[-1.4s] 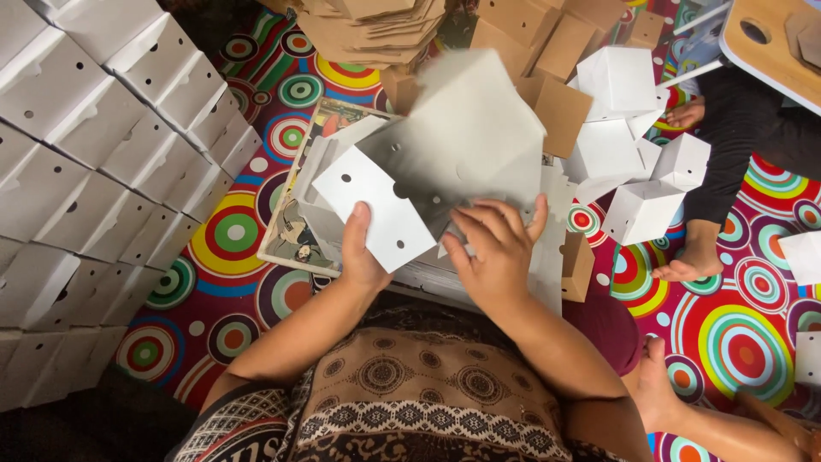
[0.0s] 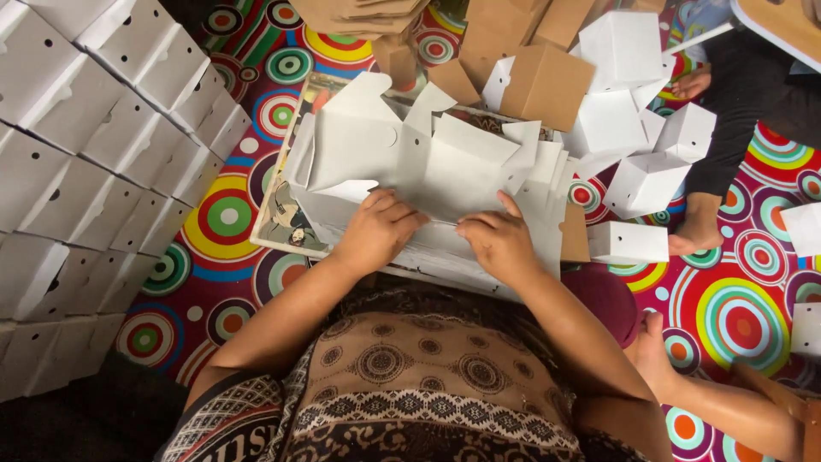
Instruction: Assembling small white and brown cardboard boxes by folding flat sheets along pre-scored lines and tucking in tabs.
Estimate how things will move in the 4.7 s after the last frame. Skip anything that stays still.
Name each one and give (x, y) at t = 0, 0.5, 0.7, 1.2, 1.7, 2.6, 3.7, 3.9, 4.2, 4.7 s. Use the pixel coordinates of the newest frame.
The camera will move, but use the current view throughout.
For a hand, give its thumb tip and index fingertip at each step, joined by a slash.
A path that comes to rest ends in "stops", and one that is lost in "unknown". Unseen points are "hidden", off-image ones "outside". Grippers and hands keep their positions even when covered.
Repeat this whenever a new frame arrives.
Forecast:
white cardboard box: (417, 160) (429, 169) (432, 176) (425, 184) (391, 172) stops
white cardboard box: (629, 243) (629, 243) (629, 243) (629, 243) (631, 244) (486, 247) (437, 192) (423, 184) (415, 193) (412, 182)
left hand: (420, 219)/(425, 218) (422, 219)/(420, 220) (394, 222)/(391, 219) (381, 227)/(367, 177) (368, 222)/(361, 183) (441, 213)/(440, 173) (438, 223)/(387, 188) (412, 206)/(355, 139) (382, 195)/(359, 148) (410, 222)/(358, 191)
right hand: (463, 228)/(462, 232) (470, 238)/(472, 234) (490, 250)/(493, 244) (499, 253)/(511, 198) (613, 252)/(611, 214) (518, 205)/(498, 192) (466, 215)/(472, 191) (487, 210)/(515, 165) (480, 215)/(480, 190) (458, 198)/(476, 185)

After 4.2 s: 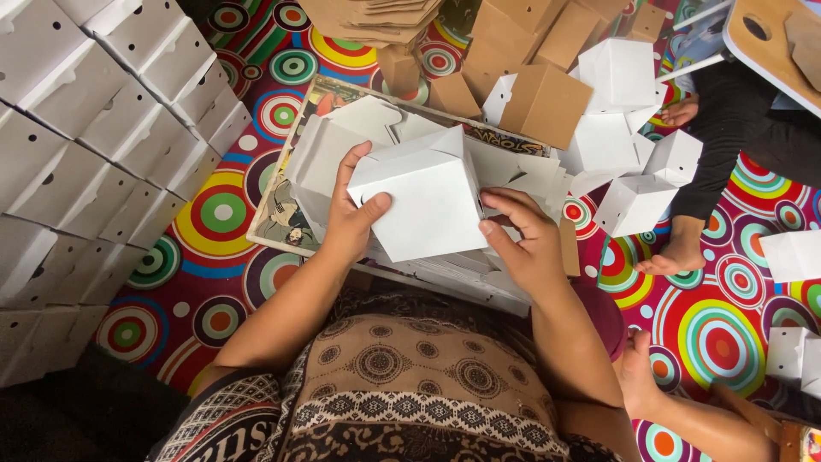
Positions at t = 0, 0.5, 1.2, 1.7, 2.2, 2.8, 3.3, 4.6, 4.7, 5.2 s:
white cardboard box: (421, 195) (422, 184) (448, 272) (423, 157) (434, 163) (420, 173) (436, 191) (454, 170) (463, 174) (488, 182)
left hand: (386, 195)/(364, 146) (412, 224)/(362, 189) (369, 271)/(414, 178) (375, 202)/(364, 165) (397, 214)/(355, 147) (434, 249)/(326, 162) (444, 262)/(435, 279) (393, 215)/(393, 221) (379, 221)/(377, 217) (358, 231)/(357, 186)
right hand: (482, 221)/(483, 196) (462, 203)/(481, 191) (473, 268)/(481, 266) (558, 188)/(573, 180) (483, 208)/(491, 206) (440, 224)/(459, 229) (473, 232)/(466, 191) (490, 238)/(491, 240) (497, 258)/(498, 255) (545, 239)/(542, 226)

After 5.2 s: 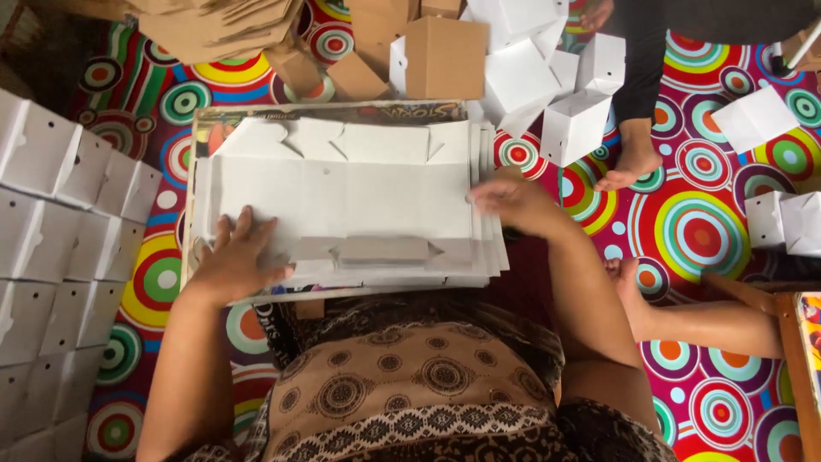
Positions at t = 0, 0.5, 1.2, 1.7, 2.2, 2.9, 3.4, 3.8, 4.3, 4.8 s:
white cardboard box: (344, 199) (186, 234) (186, 234) (186, 234) (186, 234) (186, 234) (186, 234) (186, 234) (186, 234) hidden
white cardboard box: (518, 77) (528, 91) (406, 268) (336, 208) (346, 200) (336, 175) (319, 175) (318, 173) (311, 178) (306, 185)
left hand: (290, 267)/(275, 220) (296, 255)/(278, 214) (365, 303)/(406, 247) (363, 231)/(287, 155) (375, 239)/(304, 161) (263, 192)/(307, 185) (240, 197)/(292, 187) (261, 206)/(295, 190) (390, 242)/(275, 197) (353, 249)/(355, 223)
right hand: (477, 206)/(472, 193) (525, 101)/(536, 127) (453, 221)/(409, 183) (380, 224)/(373, 205) (401, 194)/(384, 187) (379, 217)/(388, 215) (394, 216)/(399, 217) (369, 223)/(381, 229) (354, 206)/(343, 184) (377, 234)/(378, 236)

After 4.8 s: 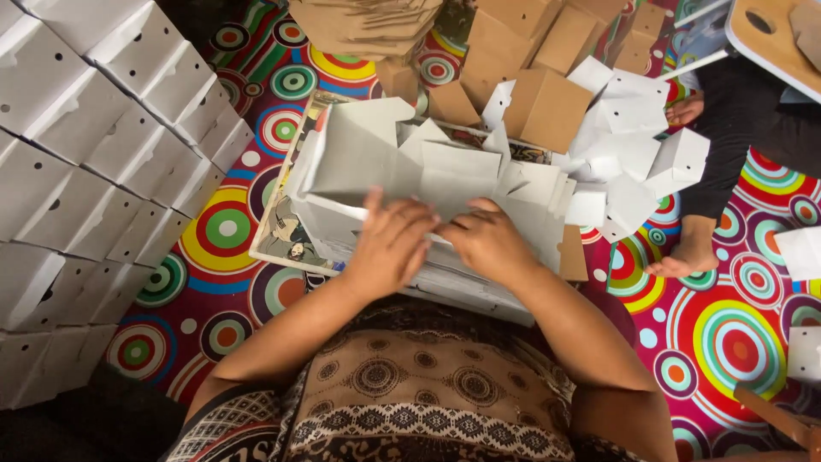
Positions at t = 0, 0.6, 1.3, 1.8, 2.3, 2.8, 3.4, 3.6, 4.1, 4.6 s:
white cardboard box: (423, 167) (431, 171) (468, 184) (353, 167) stops
white cardboard box: (621, 154) (621, 154) (621, 154) (621, 154) (592, 146) (438, 195) (442, 199) (441, 205) (443, 210) (430, 182)
left hand: (430, 240)/(440, 217) (417, 219)/(415, 223) (365, 225)/(359, 195) (364, 232)/(374, 196) (470, 257)/(423, 141) (453, 266)/(398, 154) (443, 252)/(420, 175) (448, 257)/(426, 181) (449, 263)/(433, 187) (384, 181)/(386, 172)
right hand: (448, 235)/(447, 237) (488, 224)/(489, 220) (524, 276)/(501, 265) (574, 232)/(589, 187) (559, 207)/(640, 186) (486, 248)/(483, 220) (496, 215)/(503, 193) (492, 219)/(479, 210) (494, 230)/(480, 222) (463, 240)/(476, 229)

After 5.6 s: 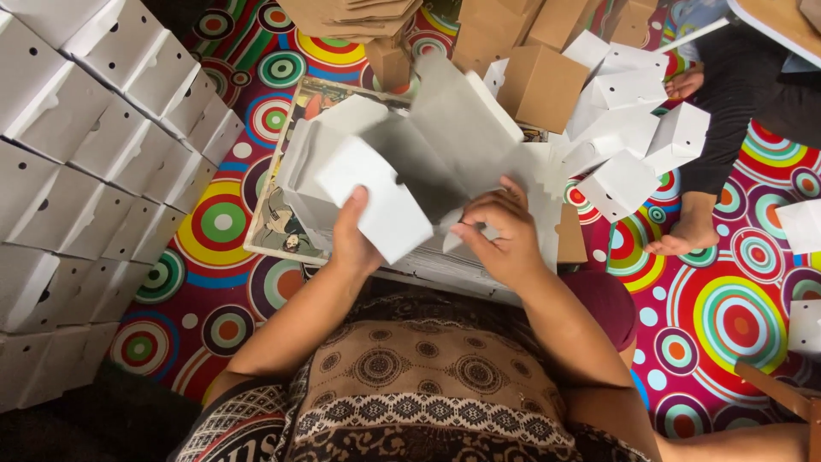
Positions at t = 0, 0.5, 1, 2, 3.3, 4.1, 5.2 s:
white cardboard box: (423, 160) (408, 162) (416, 166) (430, 170) (417, 193) stops
white cardboard box: (630, 90) (630, 90) (630, 90) (630, 90) (641, 93) (649, 55) (421, 190)
left hand: (357, 188)/(385, 175) (452, 235)/(377, 188) (425, 233)/(431, 214) (427, 231)/(422, 239) (361, 231)/(348, 172) (378, 184)/(339, 107) (419, 229)/(398, 151)
right hand: (450, 223)/(465, 227) (427, 215)/(432, 190) (451, 235)/(447, 234) (469, 234)/(464, 244) (623, 91)/(646, 117) (595, 101)/(692, 55) (435, 232)/(448, 189)

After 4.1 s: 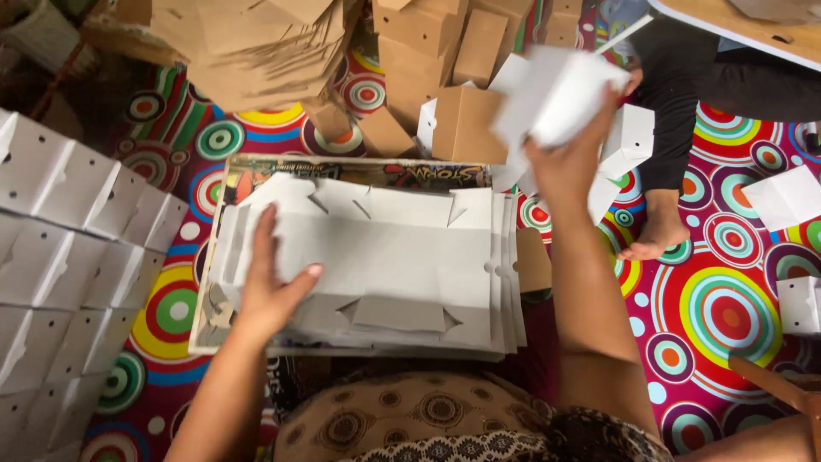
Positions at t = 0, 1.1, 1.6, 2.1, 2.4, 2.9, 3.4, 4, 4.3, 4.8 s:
white cardboard box: (564, 100) (343, 310) (355, 306) (332, 286) (320, 294) (322, 295) (295, 314) (328, 267) (330, 267) (334, 273)
left hand: (325, 268)/(272, 200) (377, 303)/(343, 227) (328, 292)/(330, 249) (284, 269)/(317, 248) (300, 282)/(331, 260) (311, 292)/(330, 253) (408, 297)/(284, 261) (368, 284)/(368, 278) (362, 279)/(368, 279) (377, 290)/(370, 292)
right hand: (531, 138)/(610, 86) (392, 305)/(397, 259) (468, 256)/(465, 260) (389, 291)/(394, 302) (381, 314)/(391, 291) (383, 322)/(412, 327) (355, 285)/(352, 259) (400, 277)/(400, 282) (417, 282)/(413, 260) (411, 285)/(408, 290)

